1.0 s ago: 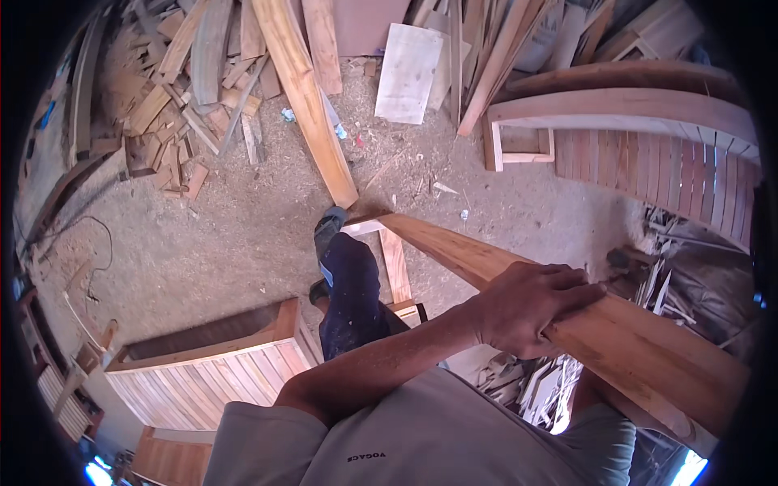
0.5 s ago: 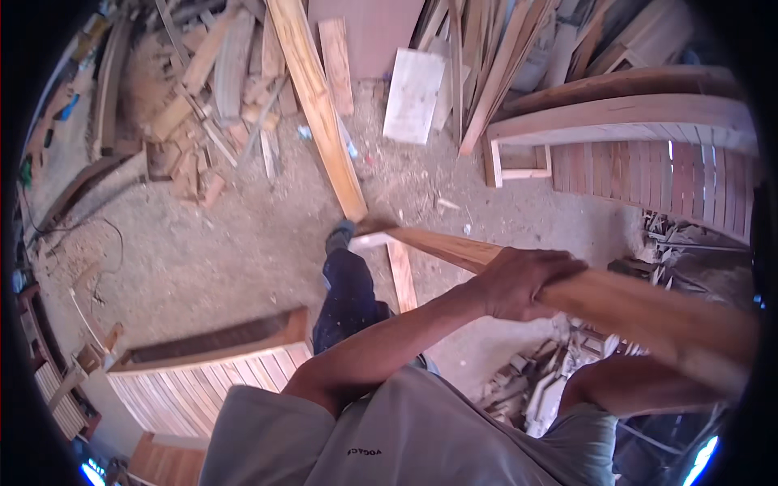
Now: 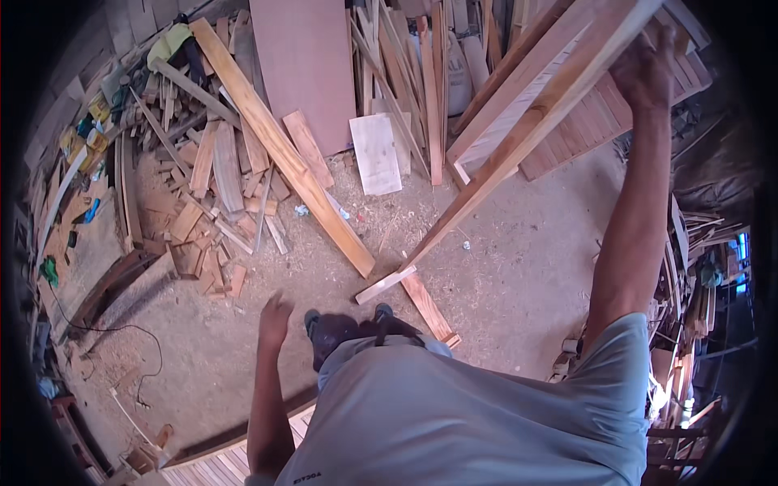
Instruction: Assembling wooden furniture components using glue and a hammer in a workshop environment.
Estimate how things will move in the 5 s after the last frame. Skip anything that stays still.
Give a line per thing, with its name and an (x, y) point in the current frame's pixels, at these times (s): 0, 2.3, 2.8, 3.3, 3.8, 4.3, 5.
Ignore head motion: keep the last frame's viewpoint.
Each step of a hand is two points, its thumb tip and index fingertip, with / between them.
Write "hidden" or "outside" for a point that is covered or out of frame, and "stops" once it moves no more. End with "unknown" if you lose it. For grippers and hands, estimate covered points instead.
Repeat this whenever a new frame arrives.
long wooden rail with leg frame: (511, 152) (385, 205) stops
right hand: (667, 38)/(621, 16) (113, 271)/(118, 266) (116, 242)/(119, 241) (92, 310)/(100, 315) (107, 338)/(115, 344) (72, 320)/(70, 306) unknown

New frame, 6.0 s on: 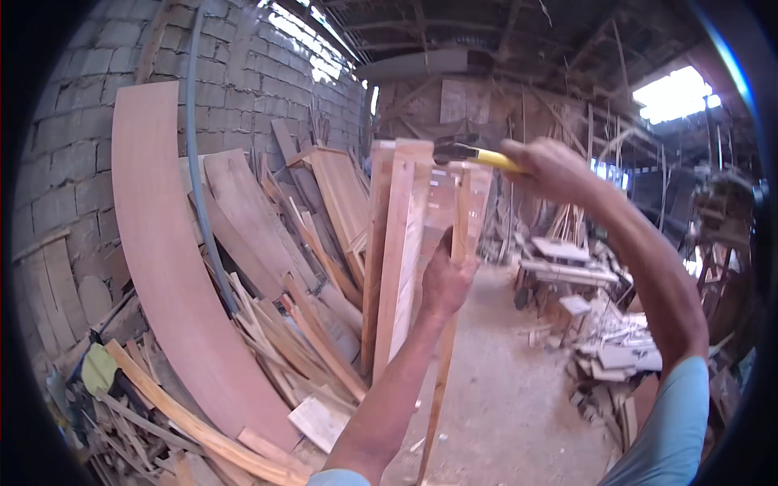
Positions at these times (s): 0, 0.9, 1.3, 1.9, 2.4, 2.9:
long wooden rail with leg frame: (447, 334) (438, 329) (429, 348) (427, 396) (421, 398) (419, 398)
yellow and black claw hammer: (504, 162) (566, 74) (500, 166) hidden hidden hidden
left hand: (467, 259)/(451, 227) (469, 268)/(459, 248) (442, 282)/(448, 266) (443, 269)/(447, 264) (441, 271)/(441, 266) (425, 270)/(432, 265)
right hand: (506, 161)/(510, 151) (543, 93)/(544, 90) (503, 190)/(503, 173) (498, 314)/(496, 298) (493, 326)/(491, 310) (489, 332)/(488, 316)

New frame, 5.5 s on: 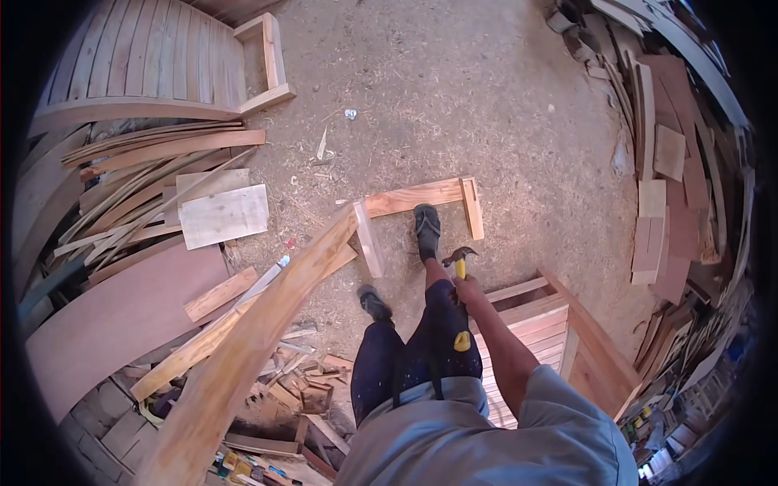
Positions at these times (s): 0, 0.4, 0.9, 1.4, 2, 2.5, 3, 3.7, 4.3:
long wooden rail with leg frame: (292, 289) (298, 280) (292, 264) (317, 257) (320, 272) (342, 304) (371, 352) (411, 398) (403, 375)
yellow and black claw hammer: (461, 292) (480, 272) (490, 272) (517, 292) (495, 292) (493, 299) (429, 289) (402, 254) (403, 272)
left hand: outside (277, 443)/(269, 441) (344, 372)/(328, 354) (316, 261)/(306, 269) (321, 282)/(313, 284) (350, 339)/(344, 329) (393, 385)/(376, 362) (419, 382)/(403, 366) (411, 366)/(397, 351)
right hand: (454, 275)/(452, 282) (469, 256)/(471, 260) (479, 263)/(481, 265) (505, 285)/(505, 286) (483, 286)/(484, 286) (480, 296)/(482, 293) (416, 287)/(420, 287) (381, 257)/(392, 248) (389, 276)/(399, 265)

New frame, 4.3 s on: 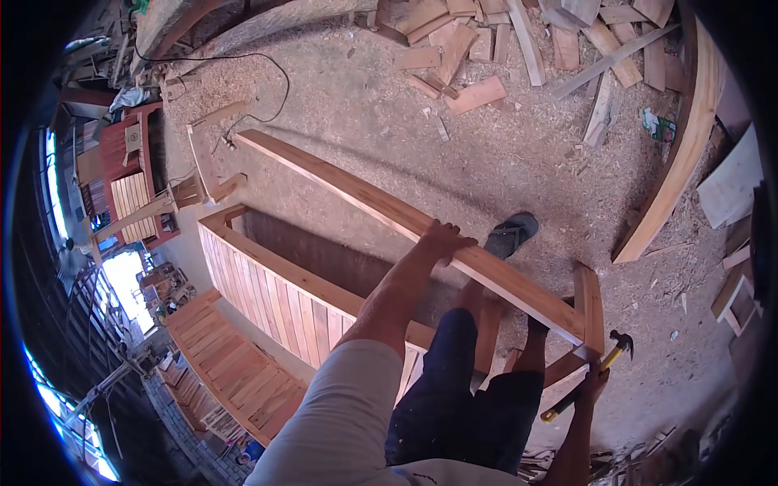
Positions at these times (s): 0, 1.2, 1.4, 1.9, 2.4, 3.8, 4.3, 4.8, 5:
long wooden rail with leg frame: (425, 231) (500, 259) (507, 264) (492, 255) (485, 252) (510, 265) (503, 262) (499, 258) (491, 257)
yellow and black claw hammer: (592, 377) (588, 377) (596, 407) (573, 398) (590, 398) (587, 397) (585, 399) (583, 402) (569, 392)
left hand: (442, 259)/(475, 242) (535, 319)/(543, 284) (550, 323)/(554, 292) (549, 321)/(552, 292) (550, 321)/(552, 291) (541, 321)/(547, 279) (537, 318)/(545, 277) stops
right hand: (600, 359)/(596, 366) (589, 365)/(586, 373) (598, 400)/(594, 404) (582, 383)/(574, 394) (595, 373)/(588, 386) (591, 390)/(583, 396) (595, 388)/(584, 394) (593, 389)/(578, 394) (576, 375)/(564, 386)

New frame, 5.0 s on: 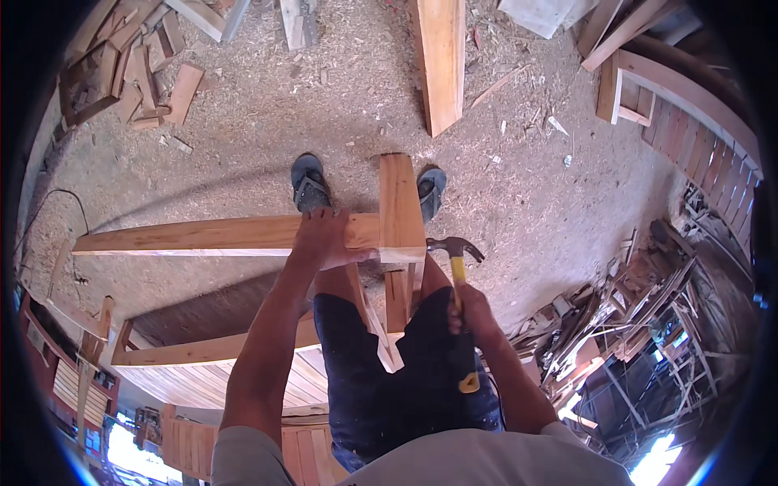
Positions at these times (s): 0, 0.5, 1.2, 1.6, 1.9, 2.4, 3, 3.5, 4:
yellow and black claw hammer: (461, 304) (493, 291) (434, 330) (425, 349) (416, 306) (421, 331) (433, 279) (434, 280) (534, 263)
left hand: (369, 257)/(344, 211) (379, 257)/(349, 216) (342, 247)/(346, 210) (345, 243)/(345, 209) (347, 241)/(345, 212) (349, 246)/(347, 213) (351, 241)/(349, 212) (356, 249)/(348, 209) (375, 256)/(349, 207)
right hand: (455, 282)/(450, 300) (491, 269)/(486, 287) (421, 340)/(429, 309) (408, 347)/(421, 319) (403, 318)/(421, 296) (404, 348)/(423, 324) (419, 305)/(435, 284) (419, 293)/(437, 278) (543, 245)/(547, 241)

